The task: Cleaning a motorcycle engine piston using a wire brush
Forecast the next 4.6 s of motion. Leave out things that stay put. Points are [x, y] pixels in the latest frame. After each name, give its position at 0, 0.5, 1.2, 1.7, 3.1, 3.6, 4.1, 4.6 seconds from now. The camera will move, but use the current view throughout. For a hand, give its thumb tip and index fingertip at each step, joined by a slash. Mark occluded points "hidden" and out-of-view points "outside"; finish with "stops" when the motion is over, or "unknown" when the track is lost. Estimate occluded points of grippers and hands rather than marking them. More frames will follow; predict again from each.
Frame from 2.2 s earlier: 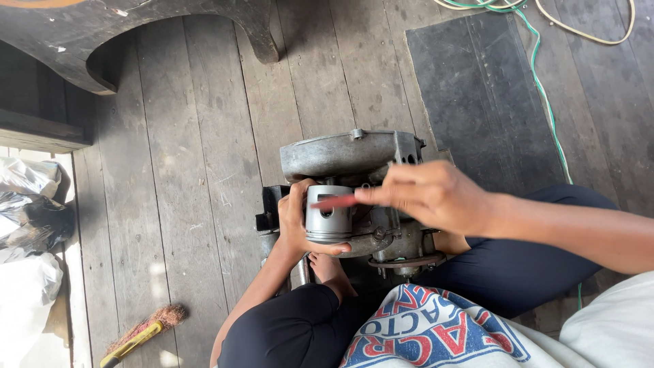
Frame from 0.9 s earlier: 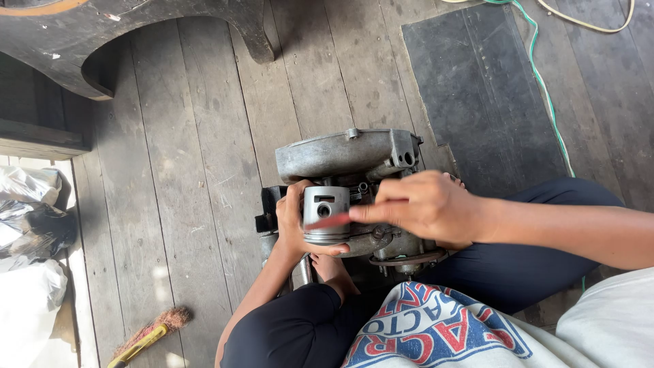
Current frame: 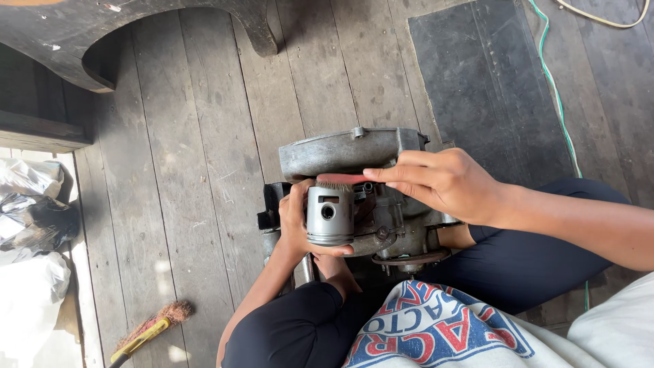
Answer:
red-handled wire brush: [353, 179] [353, 185] [355, 194] [355, 195] [357, 194] [357, 191] [356, 223] [356, 176]
right hand: [392, 190]/[364, 188] [390, 188]/[366, 184] [393, 192]/[368, 191] [394, 192]/[369, 192] [395, 194]/[369, 194] [397, 193]/[371, 190] [395, 217]/[369, 219] [392, 182]/[372, 173]

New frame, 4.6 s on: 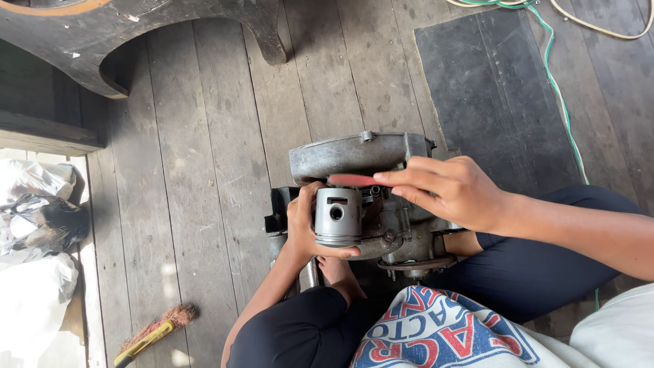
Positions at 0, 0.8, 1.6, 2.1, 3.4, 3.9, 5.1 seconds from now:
red-handled wire brush: [362, 181] [368, 233] [368, 218] stops
right hand: [397, 188]/[377, 178] [395, 224]/[375, 218] [397, 215]/[375, 203] [399, 216]/[376, 213] [396, 213]/[382, 214] stops

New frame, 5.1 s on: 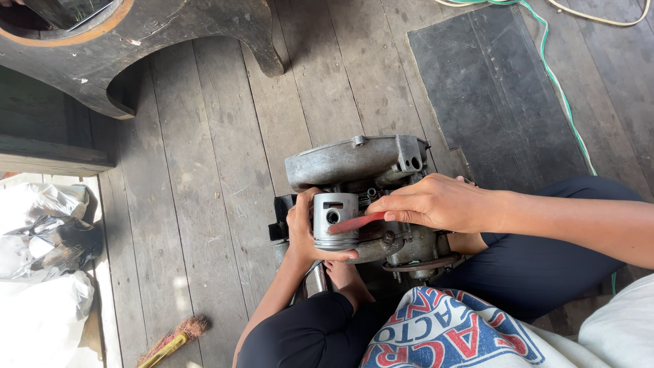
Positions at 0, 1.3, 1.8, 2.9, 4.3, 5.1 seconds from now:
red-handled wire brush: [362, 221] [362, 221] [363, 219] [363, 218] [363, 201] [357, 244]
right hand: [389, 214]/[375, 215] [389, 213]/[378, 215] [390, 214]/[378, 215] [390, 212]/[380, 215] [394, 200]/[385, 203] [389, 229]/[367, 217]

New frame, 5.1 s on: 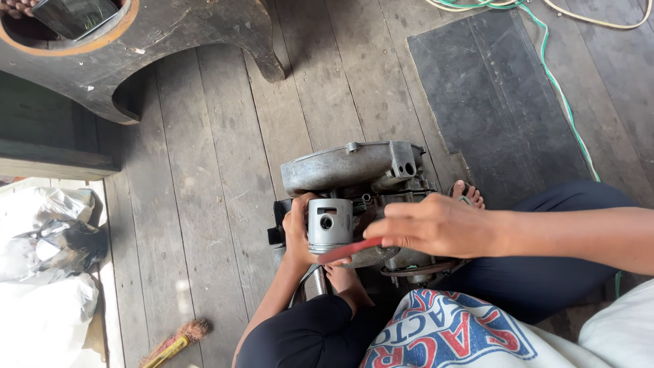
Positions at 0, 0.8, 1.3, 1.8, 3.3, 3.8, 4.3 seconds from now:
red-handled wire brush: [354, 248] [372, 213] [354, 207] [351, 191] [352, 209] [349, 192] [350, 203]
left hand: [355, 259]/[318, 201] [296, 263]/[295, 198] [293, 218]/[298, 158] [299, 235]/[303, 158] [308, 211]/[305, 154] [297, 184]/[304, 154] [297, 183]/[304, 154]
right hand: [386, 234]/[364, 222] [405, 196]/[372, 194] [380, 195]/[353, 187] [378, 193]/[351, 179] [380, 206]/[356, 194] [379, 196]/[356, 182] [379, 202]/[356, 188]

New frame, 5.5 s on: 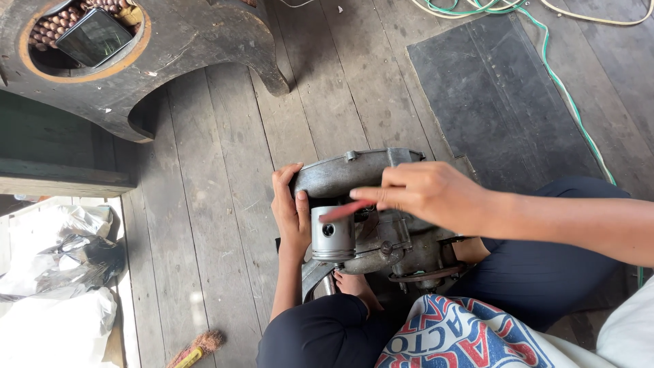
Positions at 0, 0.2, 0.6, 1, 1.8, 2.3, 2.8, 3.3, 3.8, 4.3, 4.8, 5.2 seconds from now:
red-handled wire brush: [352, 208] [349, 217] [352, 191] [351, 208] [355, 229] [354, 210] [353, 216] [353, 213] [355, 205] [354, 210] [353, 218] [350, 211]
right hand: [379, 209]/[353, 198] [378, 214]/[351, 204] [380, 193]/[358, 181] [379, 209]/[354, 198] [383, 224]/[355, 217] [383, 212]/[357, 201] [384, 215]/[358, 203] [386, 214]/[359, 199] [386, 210]/[358, 196] [384, 216]/[359, 200] [383, 221]/[358, 207] [380, 216]/[356, 201]

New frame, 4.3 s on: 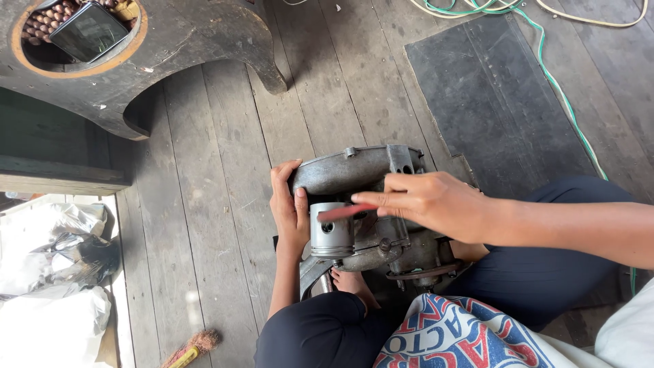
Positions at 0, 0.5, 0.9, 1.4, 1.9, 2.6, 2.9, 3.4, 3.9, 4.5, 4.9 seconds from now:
red-handled wire brush: [353, 211] [352, 218] [348, 211] [346, 217] [346, 241] [352, 208] [350, 231] [349, 218] [349, 208] [356, 213] [355, 216]
left hand: [298, 189]/[302, 163] [298, 188]/[301, 163] [298, 188]/[301, 162] [297, 188]/[301, 162] [297, 188]/[300, 163] [297, 189]/[301, 164] [297, 189]/[301, 163] [297, 188]/[301, 162] [297, 188]/[302, 162] [323, 272]/[331, 178] [357, 278]/[334, 208]
right hand: [383, 216]/[358, 200] [381, 221]/[357, 207] [379, 216]/[354, 201] [377, 220]/[352, 206] [379, 234]/[354, 220] [383, 213]/[359, 198] [382, 225]/[357, 212] [380, 218]/[355, 205] [380, 212]/[356, 198] [387, 214]/[361, 200] [386, 212]/[360, 201]

